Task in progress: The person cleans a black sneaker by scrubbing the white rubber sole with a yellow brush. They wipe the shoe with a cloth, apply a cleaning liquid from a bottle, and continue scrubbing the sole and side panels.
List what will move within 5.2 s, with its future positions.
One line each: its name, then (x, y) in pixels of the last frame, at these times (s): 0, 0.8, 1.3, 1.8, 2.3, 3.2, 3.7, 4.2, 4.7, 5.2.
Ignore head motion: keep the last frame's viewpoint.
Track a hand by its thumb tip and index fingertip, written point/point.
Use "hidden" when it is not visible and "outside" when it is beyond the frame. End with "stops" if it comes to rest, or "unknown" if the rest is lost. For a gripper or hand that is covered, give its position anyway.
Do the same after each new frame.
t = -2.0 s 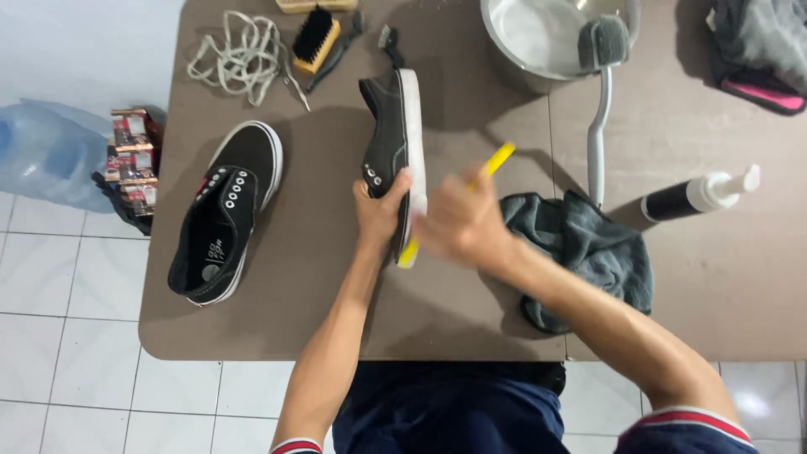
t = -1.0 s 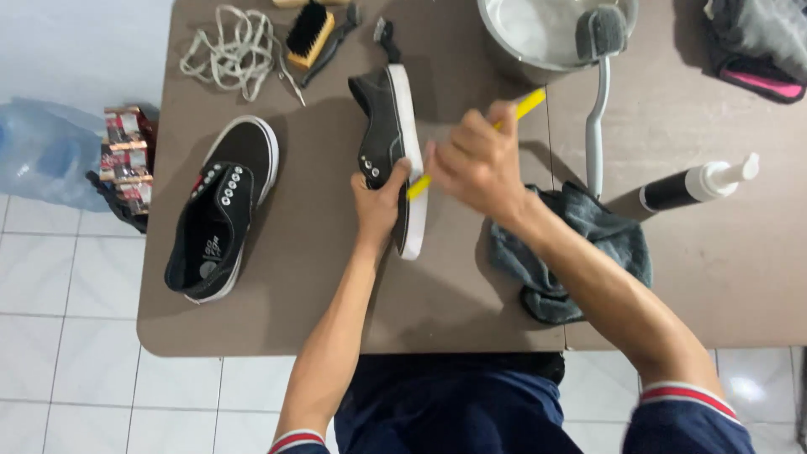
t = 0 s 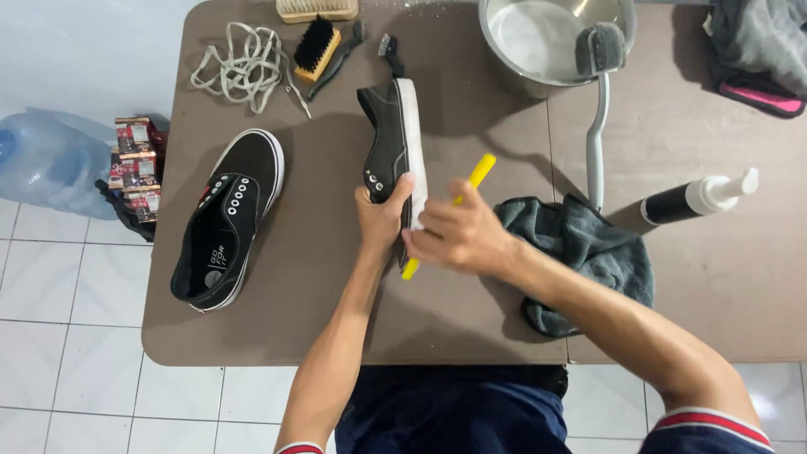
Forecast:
yellow-handled brush: (448, 214) (451, 218) (454, 199) (472, 170) (472, 154) (454, 193) (462, 173) (473, 157) (467, 168) (465, 191)
right hand: (406, 234)/(426, 242) (407, 237)/(431, 246) (419, 213)/(423, 225) (427, 180)/(448, 196) (423, 157)/(444, 176) (413, 211)/(434, 227) (421, 173)/(439, 197) (422, 162)/(443, 181) (425, 178)/(447, 198) (425, 206)/(445, 220)

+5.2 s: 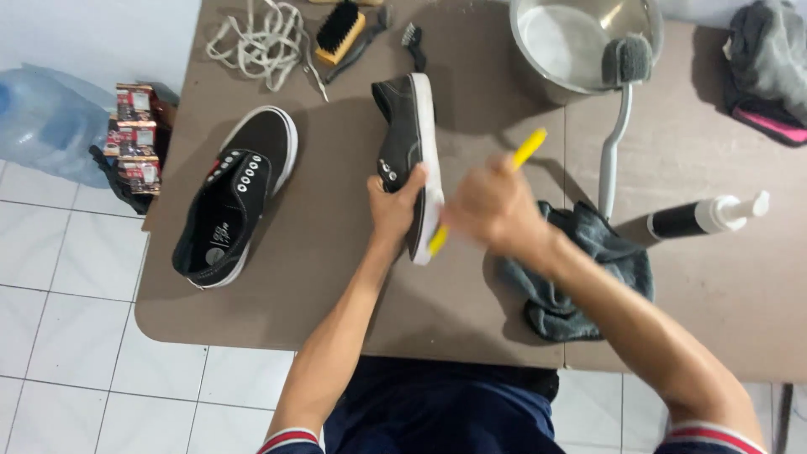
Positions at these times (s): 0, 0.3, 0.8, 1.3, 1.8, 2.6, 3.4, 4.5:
yellow-handled brush: (485, 188) (492, 167) (479, 184) (463, 217) (483, 182) (465, 207) stops
right hand: (444, 200)/(462, 216) (447, 177)/(465, 194) (436, 202)/(457, 219) (416, 234)/(440, 247) (437, 201)/(443, 220) (427, 223)/(428, 237) (431, 218)/(426, 229) (425, 224)/(432, 240)

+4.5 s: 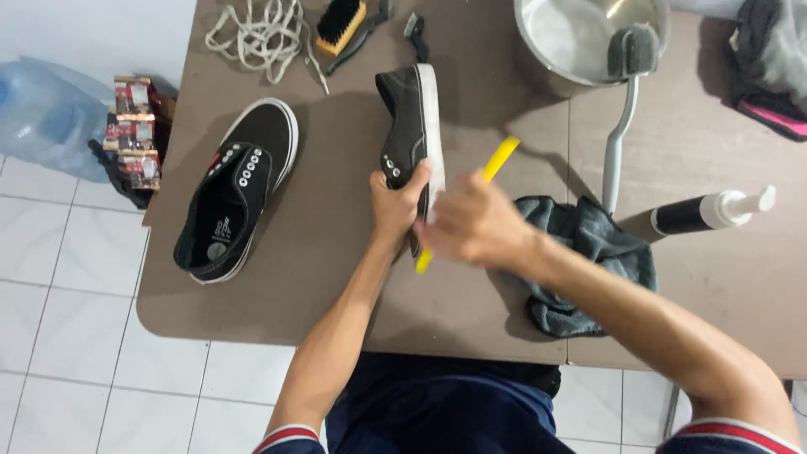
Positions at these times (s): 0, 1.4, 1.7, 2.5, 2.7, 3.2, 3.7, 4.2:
yellow-handled brush: (465, 202) (457, 208) (476, 179) (454, 213) (470, 194) (485, 174) (500, 153) (491, 161)
left hand: (431, 161)/(419, 187) (424, 161)/(416, 184) (421, 161)/(410, 185) (421, 161)/(408, 182) (420, 160)/(414, 186) (420, 160)/(407, 187) (418, 157)/(410, 187) (417, 161)/(402, 184)
right hand: (425, 218)/(433, 234) (418, 225)/(430, 240) (436, 195)/(436, 211) (419, 216)/(437, 230) (430, 209)/(436, 223) (439, 186)/(454, 207) (444, 157)/(470, 180) (442, 181)/(459, 189)

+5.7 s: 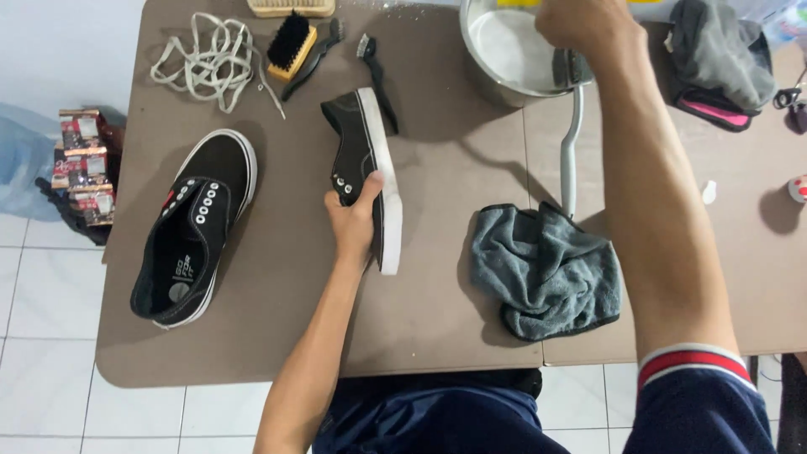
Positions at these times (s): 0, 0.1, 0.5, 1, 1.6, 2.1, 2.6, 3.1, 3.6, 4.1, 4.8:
yellow-handled brush: hidden (569, 6) (560, 18) outside (543, 104) (531, 130) (531, 138) stops
grey and pink cloth: (545, 271) (545, 271) (545, 271) (545, 271) (545, 271) (545, 271) (539, 269) (466, 206) (441, 222) (498, 227) (465, 215)
left hand: (378, 178)/(354, 190) (378, 178)/(354, 191) (381, 176)/(361, 190) (382, 178)/(364, 192) (382, 171)/(371, 208) (388, 170)/(365, 200) (391, 170)/(377, 203) (378, 174)/(360, 199) (382, 174)/(378, 209) (375, 173)/(370, 190) (379, 170)/(378, 205)

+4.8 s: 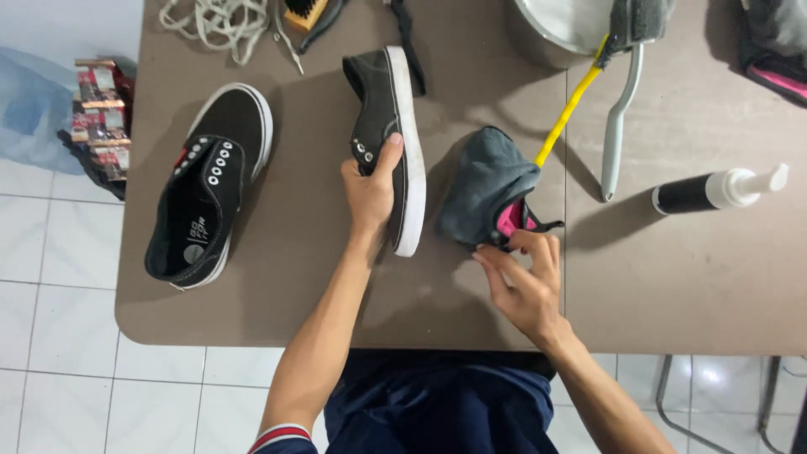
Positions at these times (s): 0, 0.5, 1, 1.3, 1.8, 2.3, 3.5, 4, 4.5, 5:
black sneaker with white sole: (388, 143) (402, 143) (405, 141) (421, 153) (391, 173) (403, 172) (429, 199) (404, 265) stops
grey and pink cloth: (492, 189) (494, 222) (486, 221) (501, 213) (513, 213) (492, 209) (476, 208) stops
left hand: (399, 135)/(396, 173) (421, 129)/(416, 175) (421, 92)/(408, 123) (429, 88)/(377, 134) (395, 132)/(381, 172) (415, 158)/(406, 200) (445, 172)/(431, 171) (431, 322)/(387, 257) (442, 322)/(395, 269) (445, 326)/(396, 278)
right hand: (482, 253)/(482, 253) (446, 215)/(450, 217) (518, 253)/(519, 252) (477, 268)/(466, 279) (589, 202)/(609, 207) (467, 218)/(472, 227) (457, 266)/(487, 219) (467, 330)/(484, 292) (472, 339)/(485, 295) (507, 340)/(493, 304)

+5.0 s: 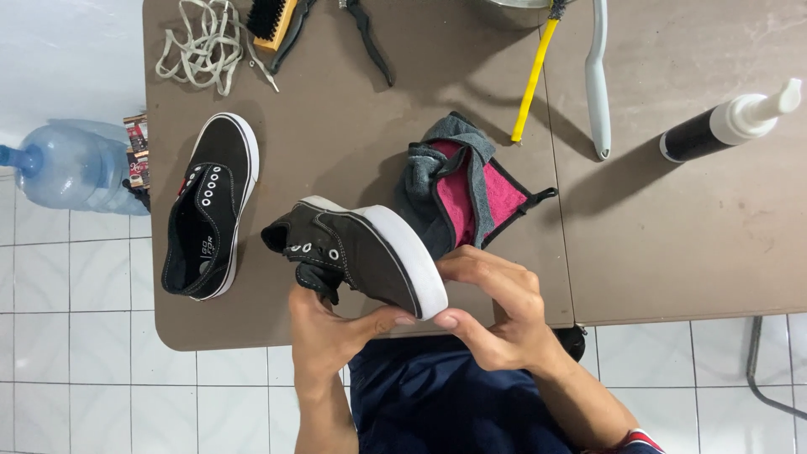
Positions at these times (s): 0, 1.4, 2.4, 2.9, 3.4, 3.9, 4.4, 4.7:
black sneaker with white sole: (356, 252) (356, 210) (360, 213) (349, 217) (362, 214) (357, 215) (372, 211) (366, 211)
black and white pump bottle: (721, 126) (729, 124) (413, 232) (405, 236) (402, 224) (412, 222) (548, 131) (692, 130)
left hand: (411, 310)/(365, 268) (357, 225)/(343, 210) (355, 225)/(336, 214) (352, 228)/(330, 220) (356, 227)/(357, 210) (357, 229)/(355, 216) (356, 215)/(372, 189) (353, 189)/(371, 178)
right hand: (438, 315)/(437, 282) (705, 93)/outside (386, 215)/(424, 243) (383, 217)/(422, 244) (382, 197)/(415, 236) (386, 200)/(423, 229) (577, 103)/(558, 100) (676, 103)/(742, 92)

